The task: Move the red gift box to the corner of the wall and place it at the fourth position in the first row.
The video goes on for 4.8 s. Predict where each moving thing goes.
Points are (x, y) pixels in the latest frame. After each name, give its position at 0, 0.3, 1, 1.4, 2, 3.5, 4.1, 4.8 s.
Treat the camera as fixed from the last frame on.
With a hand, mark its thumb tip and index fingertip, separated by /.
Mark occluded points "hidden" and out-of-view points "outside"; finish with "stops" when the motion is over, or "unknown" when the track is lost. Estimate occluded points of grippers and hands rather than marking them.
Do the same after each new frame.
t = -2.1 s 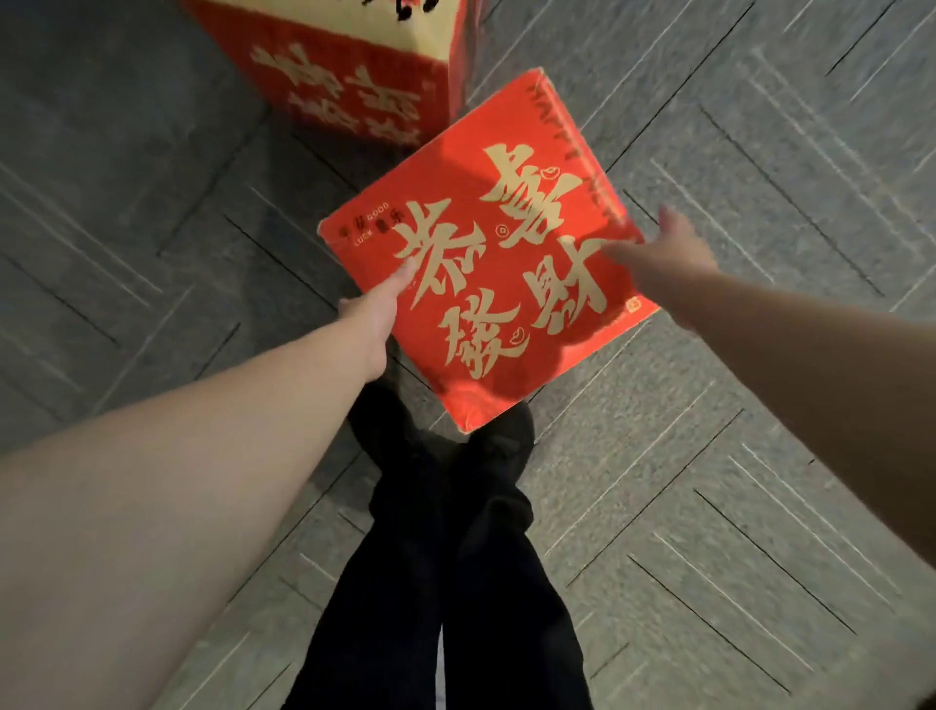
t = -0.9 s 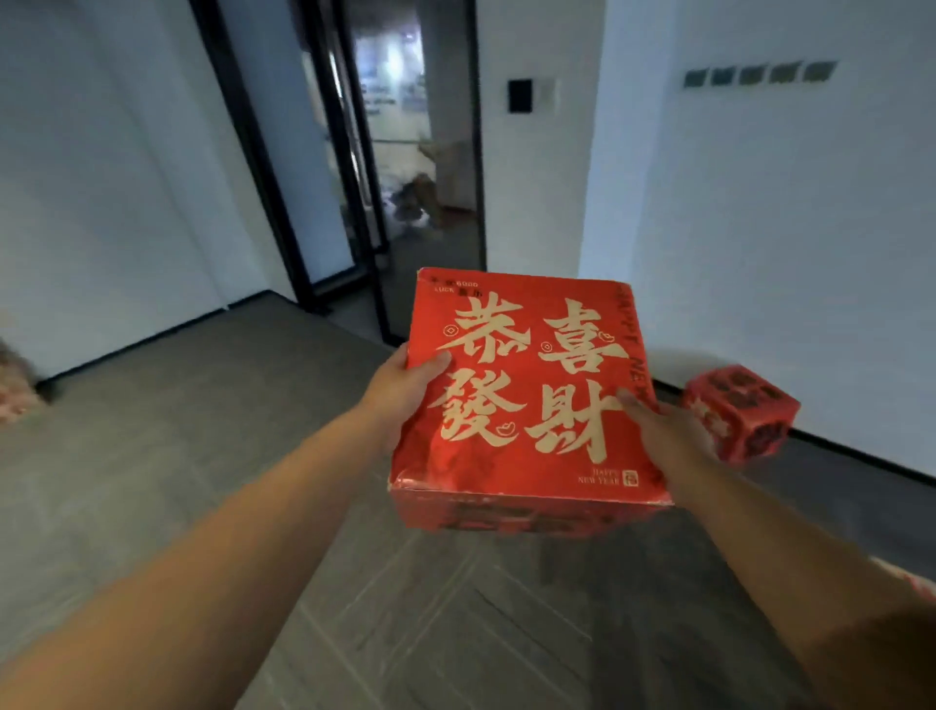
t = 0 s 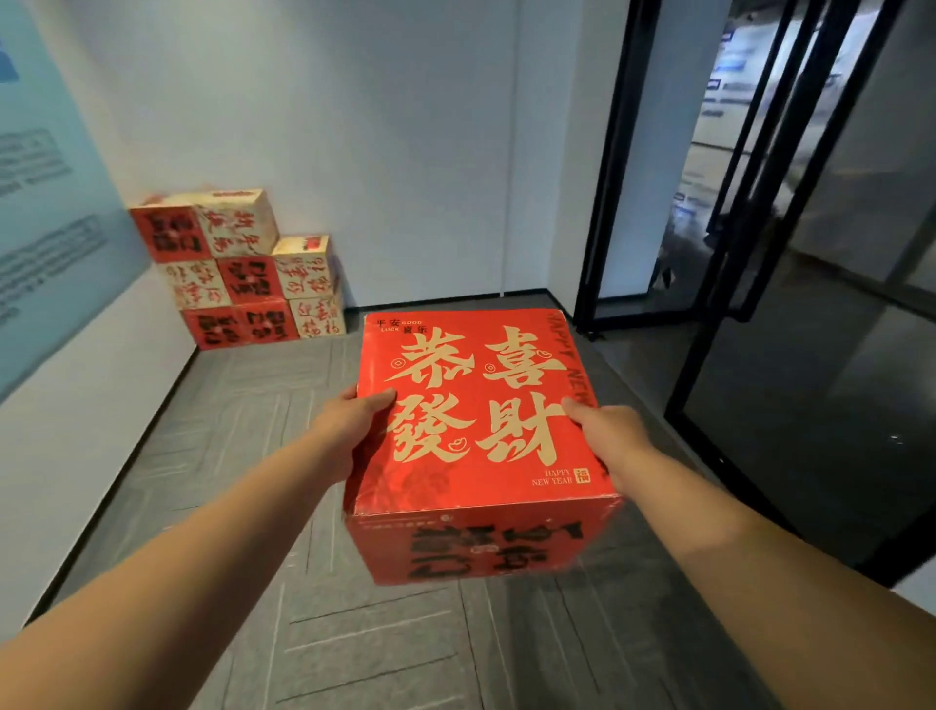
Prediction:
red gift box with gold calligraphy: (477, 439) (414, 343) (375, 258) (354, 227) (326, 208) (295, 206) stops
left hand: (401, 389)/(397, 397) (350, 296)/(347, 308) (335, 225)/(337, 231) (320, 201)/(321, 204) (297, 187)/(296, 189) (262, 196)/(250, 196) stops
right hand: (558, 401)/(560, 425) (459, 296)/(463, 312) (394, 224)/(398, 233) (370, 194)/(373, 202) (338, 184)/(341, 189) (296, 189)/(306, 198) stops

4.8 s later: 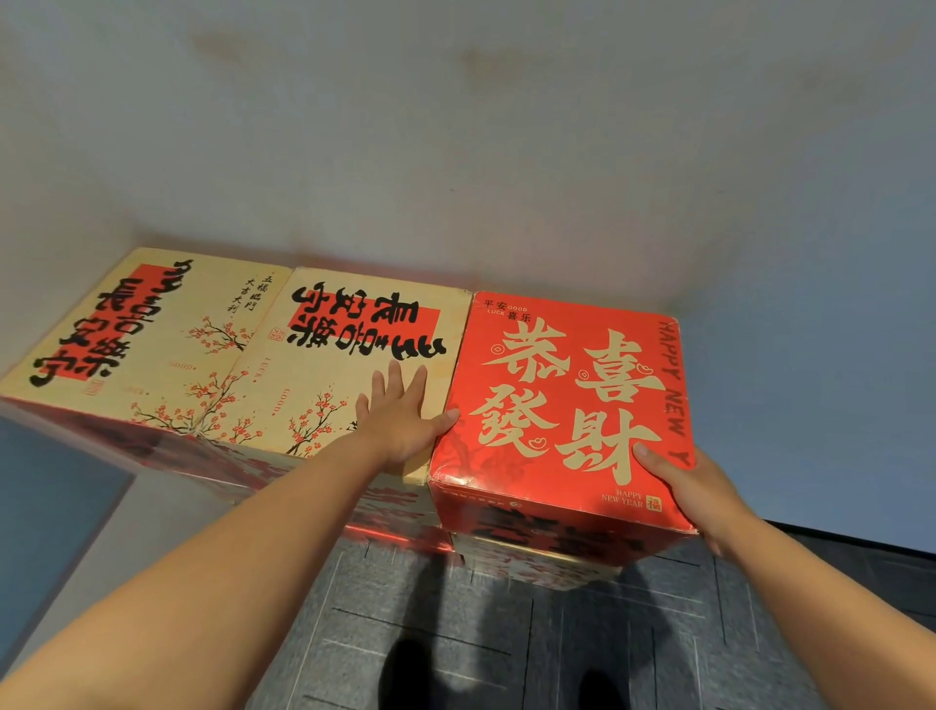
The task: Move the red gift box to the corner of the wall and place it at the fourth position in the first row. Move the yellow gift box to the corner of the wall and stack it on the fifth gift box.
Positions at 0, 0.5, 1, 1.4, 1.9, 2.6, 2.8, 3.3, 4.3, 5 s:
left hand: (456, 407)/(421, 362) (458, 397)/(424, 367) (465, 408)/(432, 388) (466, 407)/(436, 385) (464, 407)/(434, 393) (378, 562)/(287, 529) outside unknown
right hand: (632, 445)/(636, 433) (660, 427)/(648, 436) (668, 424)/(649, 428) (668, 422)/(650, 426) (665, 417)/(654, 431) (644, 423)/(652, 395) (453, 657)/(470, 611) unknown

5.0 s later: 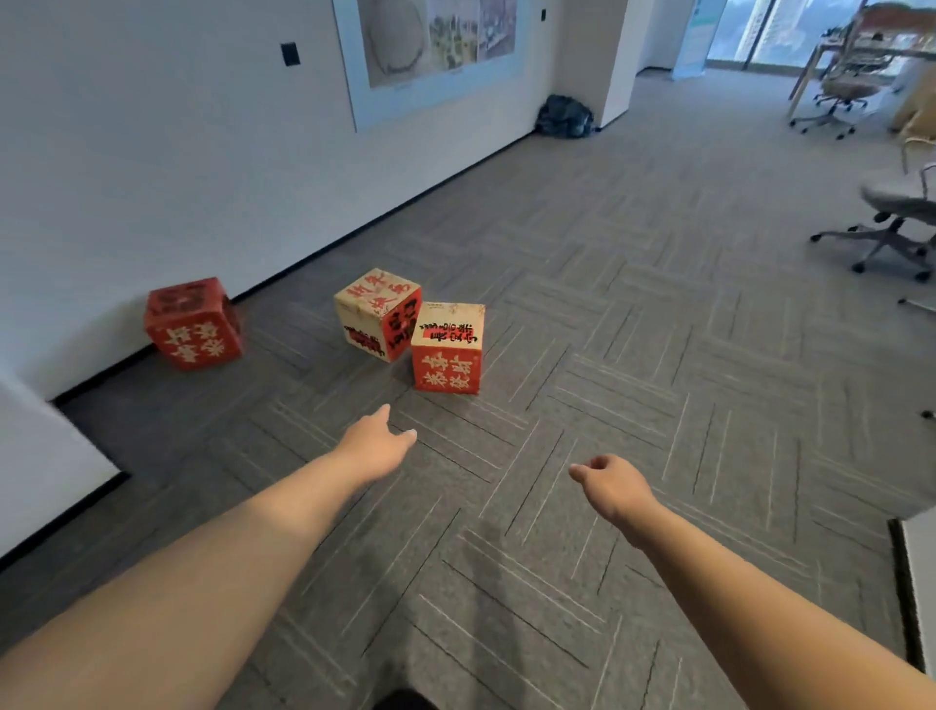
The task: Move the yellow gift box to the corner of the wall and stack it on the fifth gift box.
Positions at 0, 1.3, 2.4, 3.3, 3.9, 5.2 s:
yellow gift box with black calligraphy and red side: (449, 347) (449, 347) (395, 219) (75, 246) hidden hidden
left hand: (414, 425)/(385, 398) (437, 285)/(431, 291) (367, 191)/(364, 204) (97, 176)/(103, 211) unknown
right hand: (573, 463)/(578, 476) (492, 294)/(496, 301) (412, 179)/(421, 194) (73, 116)/(25, 116) unknown

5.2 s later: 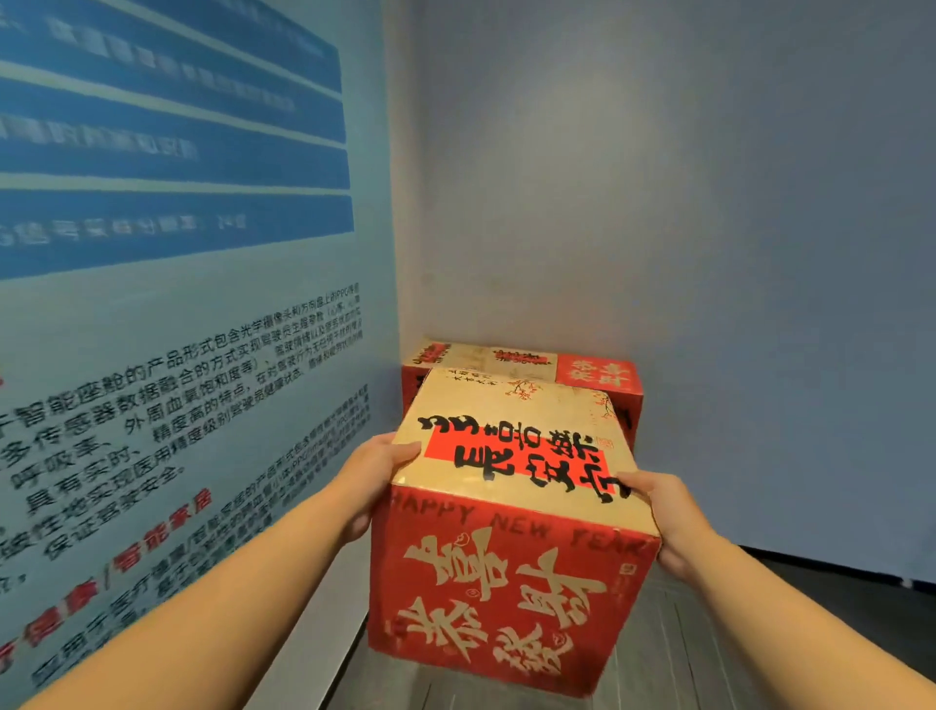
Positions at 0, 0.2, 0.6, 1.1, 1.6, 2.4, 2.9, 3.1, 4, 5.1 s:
yellow gift box with black calligraphy and red side: (512, 520) (485, 420) (470, 318) (465, 281) (442, 288) (435, 288) (434, 286) (433, 285) (432, 283) (435, 277)
left hand: (417, 450)/(431, 447) (423, 379)/(433, 382) (434, 310)/(438, 311) (433, 278)/(434, 278) (412, 283)/(406, 280) (431, 286)/(426, 284) (431, 286)/(424, 283) (432, 286)/(425, 284) (433, 287)/(425, 285) (450, 280)/(443, 278)
right hand: (616, 483)/(598, 486) (563, 403)/(551, 408) (527, 318)/(522, 317) (502, 280)/(498, 278) (477, 292)/(475, 291) (475, 293)/(473, 292) (475, 294)/(473, 291) (475, 293)/(472, 292) (474, 293)/(473, 294) (488, 292)/(499, 296)

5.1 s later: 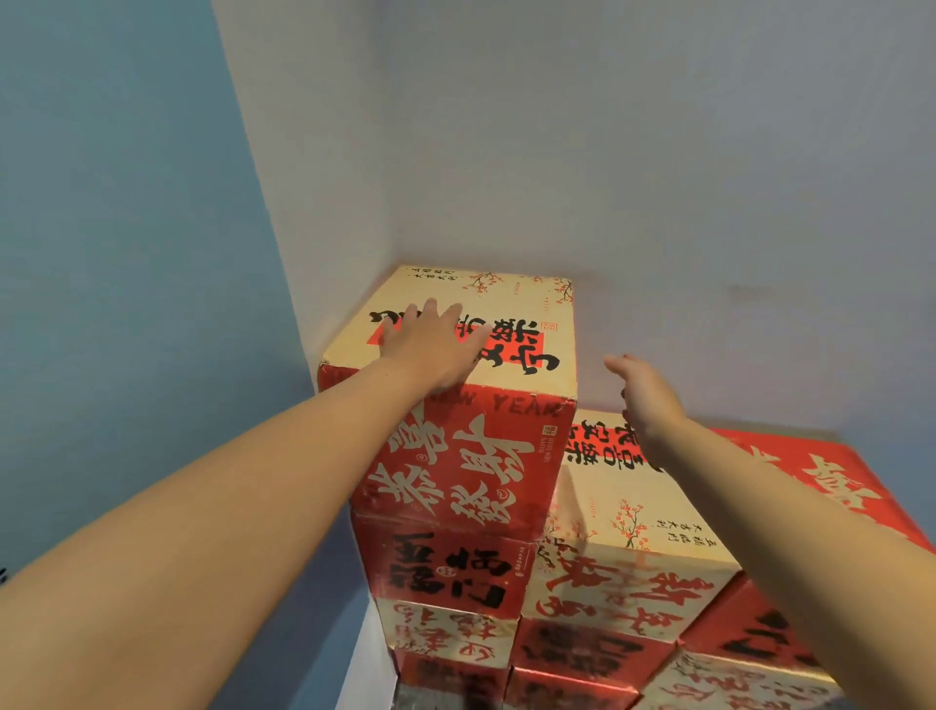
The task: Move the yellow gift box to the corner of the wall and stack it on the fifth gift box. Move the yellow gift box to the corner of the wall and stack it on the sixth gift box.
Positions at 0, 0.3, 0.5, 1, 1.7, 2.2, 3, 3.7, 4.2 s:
left hand: (486, 325)/(456, 301) (718, 382)/(681, 350) outside unknown
right hand: (606, 357)/(620, 352) (783, 509)/(786, 502) outside unknown

